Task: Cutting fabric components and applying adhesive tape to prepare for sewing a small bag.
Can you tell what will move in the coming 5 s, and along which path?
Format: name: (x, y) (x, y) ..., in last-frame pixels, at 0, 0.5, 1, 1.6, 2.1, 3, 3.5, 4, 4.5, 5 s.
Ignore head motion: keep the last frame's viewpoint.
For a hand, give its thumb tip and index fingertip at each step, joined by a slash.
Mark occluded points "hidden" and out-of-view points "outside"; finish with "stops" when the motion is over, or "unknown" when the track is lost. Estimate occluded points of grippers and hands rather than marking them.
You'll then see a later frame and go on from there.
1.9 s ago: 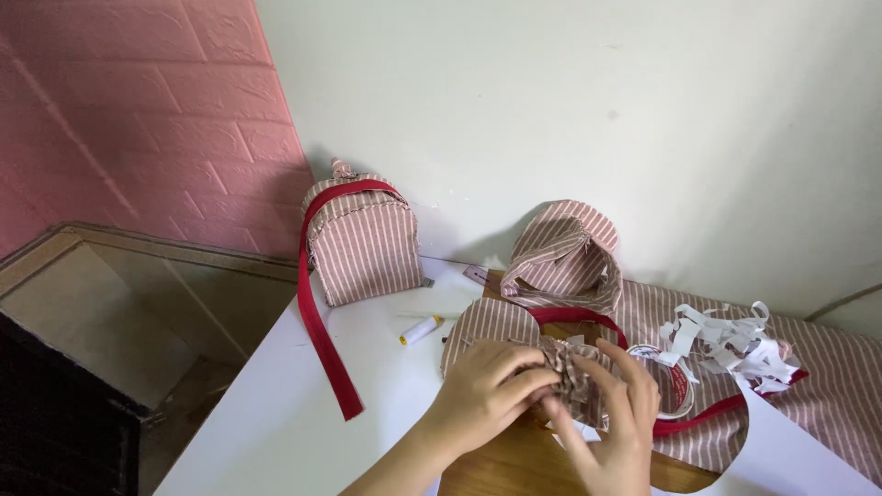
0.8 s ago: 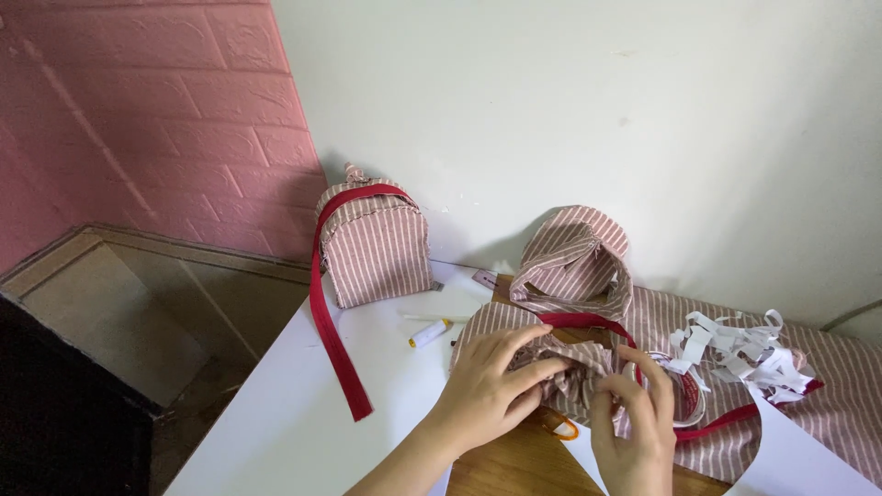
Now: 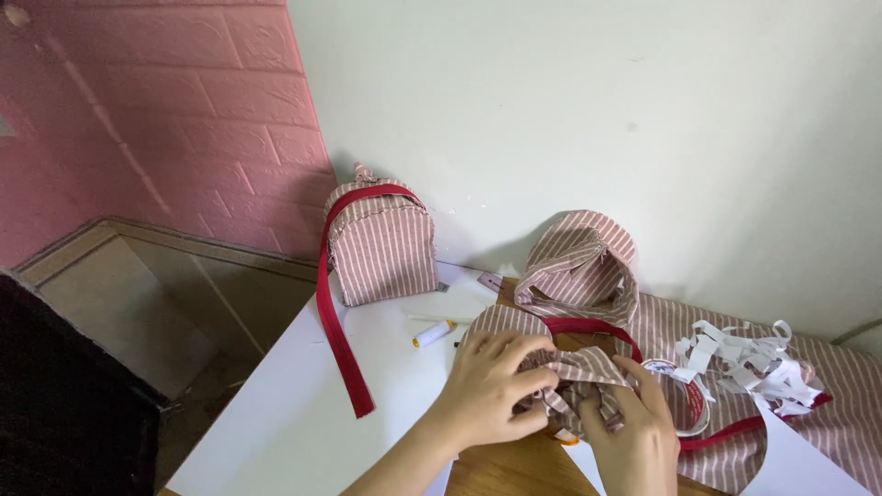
pink striped drawstring pouch: (579, 384) (568, 389) (560, 386) (570, 383) (567, 382) (562, 383) (561, 375) (564, 373) (574, 371) (562, 342)
left hand: (547, 405)/(547, 383) (560, 394)/(545, 384) (549, 402)/(538, 396) (547, 398)/(540, 396) (547, 398)/(542, 394) (533, 388)/(547, 375) (538, 375)/(543, 360) (539, 374)/(547, 357) (545, 376)/(545, 345) (545, 313)/(538, 302)
right hand: (591, 400)/(598, 379) (582, 408)/(573, 371) (576, 415)/(566, 373) (589, 409)/(575, 380) (587, 405)/(578, 385) (574, 415)/(579, 401) (586, 405)/(577, 387) (592, 398)/(588, 367) (584, 382)/(588, 353) (600, 314)/(605, 296)

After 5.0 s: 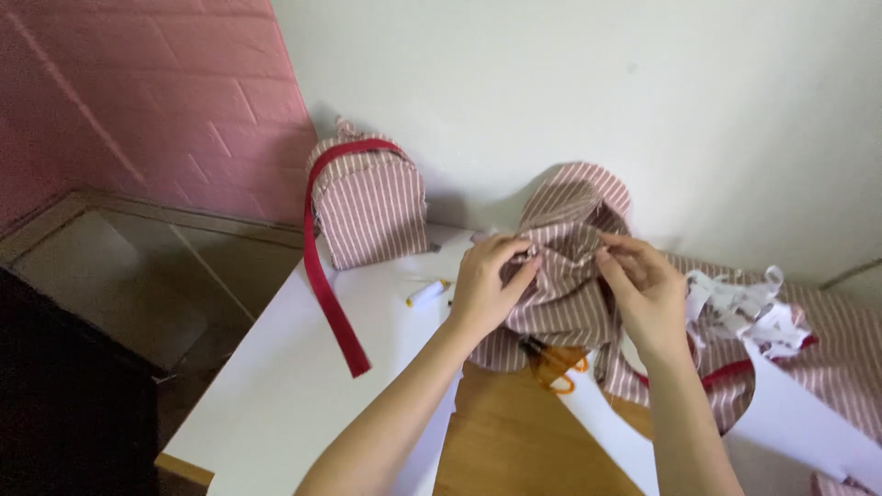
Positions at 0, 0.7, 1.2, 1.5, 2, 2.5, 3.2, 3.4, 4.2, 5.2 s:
pink striped drawstring pouch: (560, 289) (551, 306) (547, 306) (549, 305) (550, 303) (554, 303) (525, 310) (526, 324) (528, 351) (539, 345)
left hand: (541, 261)/(534, 250) (530, 285)/(537, 274) (526, 285)/(532, 274) (527, 284)/(532, 265) (523, 285)/(525, 253) (524, 289)/(527, 267) (484, 263)/(492, 255) (497, 272)/(511, 255) (520, 274)/(526, 265) (512, 267)/(519, 254)
right hand: (599, 259)/(604, 240) (574, 291)/(577, 278) (582, 309)/(570, 274) (578, 306)/(573, 272) (573, 295)/(579, 260) (548, 314)/(595, 245) (555, 326)/(568, 269) (558, 323)/(549, 275) (549, 307)/(548, 290) (565, 292)/(569, 278)

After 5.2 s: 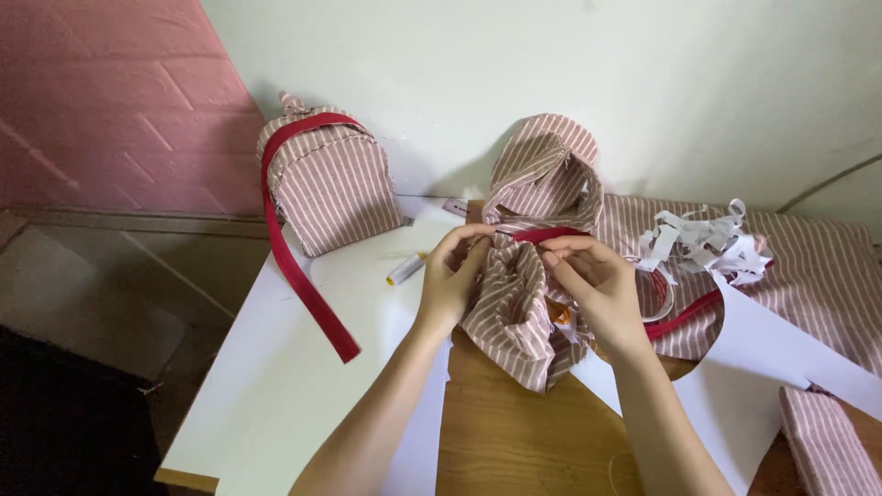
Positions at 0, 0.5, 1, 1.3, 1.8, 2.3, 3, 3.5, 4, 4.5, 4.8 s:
pink striped drawstring pouch: (521, 314) (517, 318) (520, 313) (518, 314) (517, 313) (519, 258) (535, 287) (522, 293) (520, 293) (522, 296) (519, 301)
left hand: (487, 240)/(493, 226) (488, 238)/(495, 224) (490, 238)/(498, 226) (478, 234)/(490, 228) (474, 233)/(487, 227) (446, 229)/(458, 212) (495, 246)/(498, 232) (491, 244)/(488, 249) (469, 228)/(479, 239) (492, 247)/(484, 237) (487, 242)/(486, 234)
right hand: (541, 260)/(544, 244) (543, 261)/(546, 243) (550, 265)/(560, 233) (563, 251)/(565, 246) (558, 253)/(560, 246) (525, 289)/(550, 232) (584, 244)/(575, 242) (568, 253)/(582, 213) (576, 246)/(583, 221) (574, 251)/(569, 275) (576, 249)/(564, 266)

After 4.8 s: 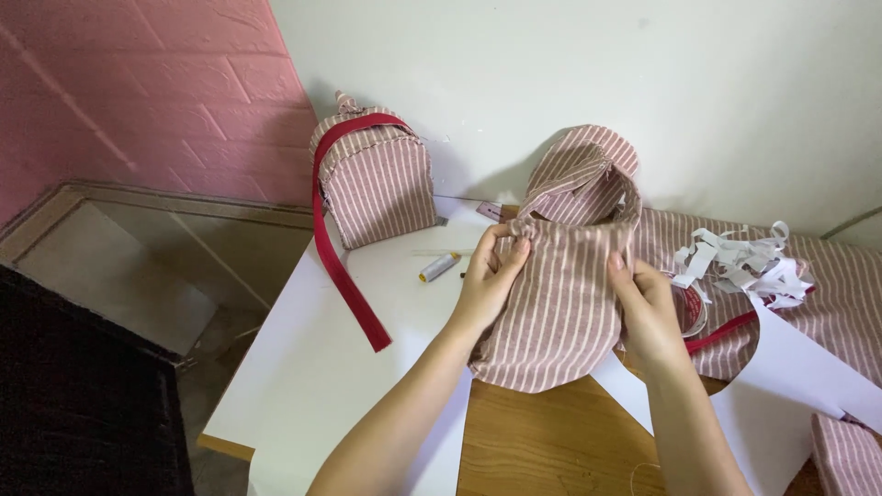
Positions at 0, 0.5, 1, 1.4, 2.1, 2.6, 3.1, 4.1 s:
pink striped drawstring pouch: (554, 303) (564, 297) (557, 313) (563, 313) (543, 289) (551, 294) (546, 295) (545, 299)
left hand: (527, 244)/(524, 236) (540, 265)/(529, 231) (512, 253)/(525, 249) (533, 257)/(545, 248) (518, 279)/(513, 239) (539, 273)/(522, 245) (513, 279)/(512, 250) (502, 263)/(507, 243)
right hand: (614, 256)/(600, 272) (582, 272)/(581, 259) (608, 281)/(600, 278) (604, 276)/(601, 299) (578, 287)/(592, 241) (582, 282)/(587, 256) (583, 278)/(601, 248) (600, 267)/(594, 263)

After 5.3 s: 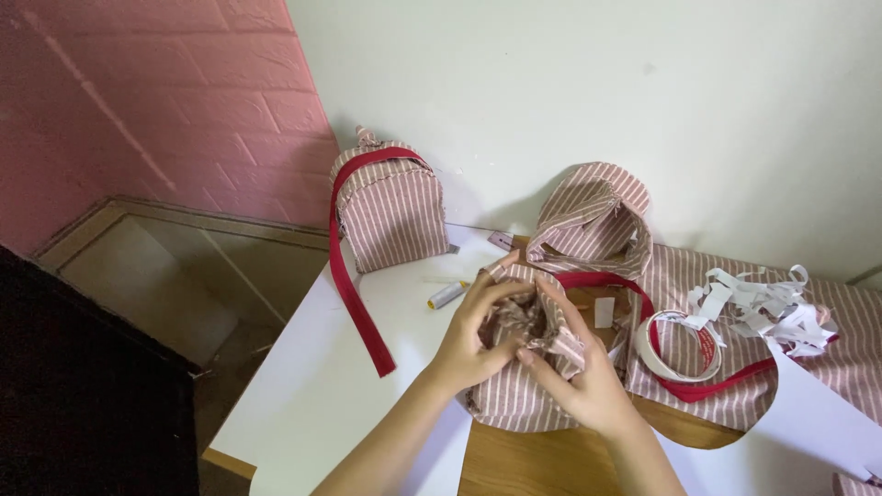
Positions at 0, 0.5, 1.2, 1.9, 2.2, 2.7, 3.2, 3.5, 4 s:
pink striped drawstring pouch: (524, 351) (534, 327) (535, 310) (561, 323) (572, 329) (597, 345) (543, 304) (533, 307) (533, 314)
left hand: (528, 329)/(528, 284) (470, 292)/(452, 274) (448, 271)/(420, 235) (431, 252)/(435, 281) (448, 272)/(455, 287) (447, 272)/(471, 249) (429, 267)/(427, 230) (408, 254)/(421, 233) (436, 273)/(437, 242)
right hand: (519, 358)/(538, 281) (639, 317)/(653, 271) (679, 299)/(697, 271) (716, 310)/(728, 290) (717, 307)/(723, 295) (717, 301)/(703, 310) (708, 303)/(691, 260) (654, 329)/(668, 262) (667, 314)/(665, 295)

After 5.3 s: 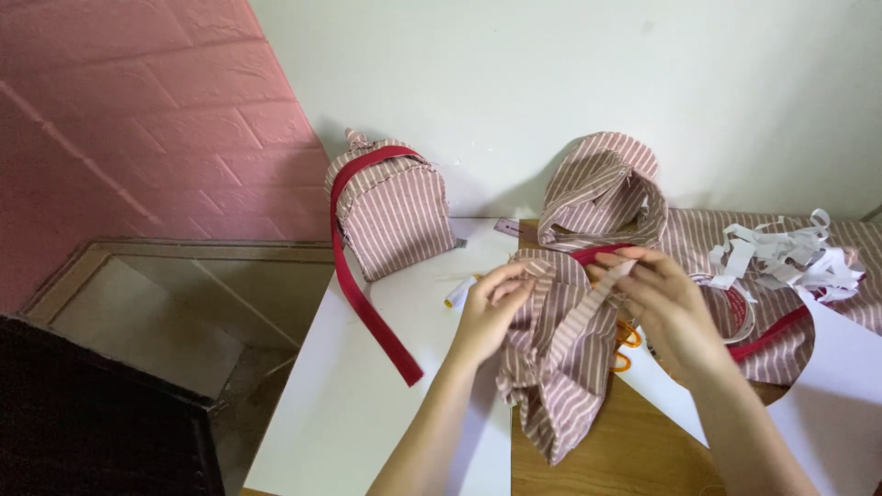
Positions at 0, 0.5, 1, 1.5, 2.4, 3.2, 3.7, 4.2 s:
pink striped drawstring pouch: (557, 355) (552, 374) (549, 367) (544, 372) (545, 369) (551, 365) (548, 362) (541, 322)
left hand: (532, 287)/(528, 262) (553, 308)/(553, 267) (566, 305)/(563, 265) (566, 316)/(545, 255) (532, 307)/(551, 268) (542, 315)/(550, 284) (551, 321)/(551, 261) (533, 271)/(535, 217)
right hand: (625, 282)/(620, 255) (586, 309)/(592, 261) (585, 301)/(590, 259) (564, 322)/(563, 319) (567, 333)/(559, 323) (593, 302)/(573, 295) (578, 324)/(569, 319) (558, 373)/(557, 344)

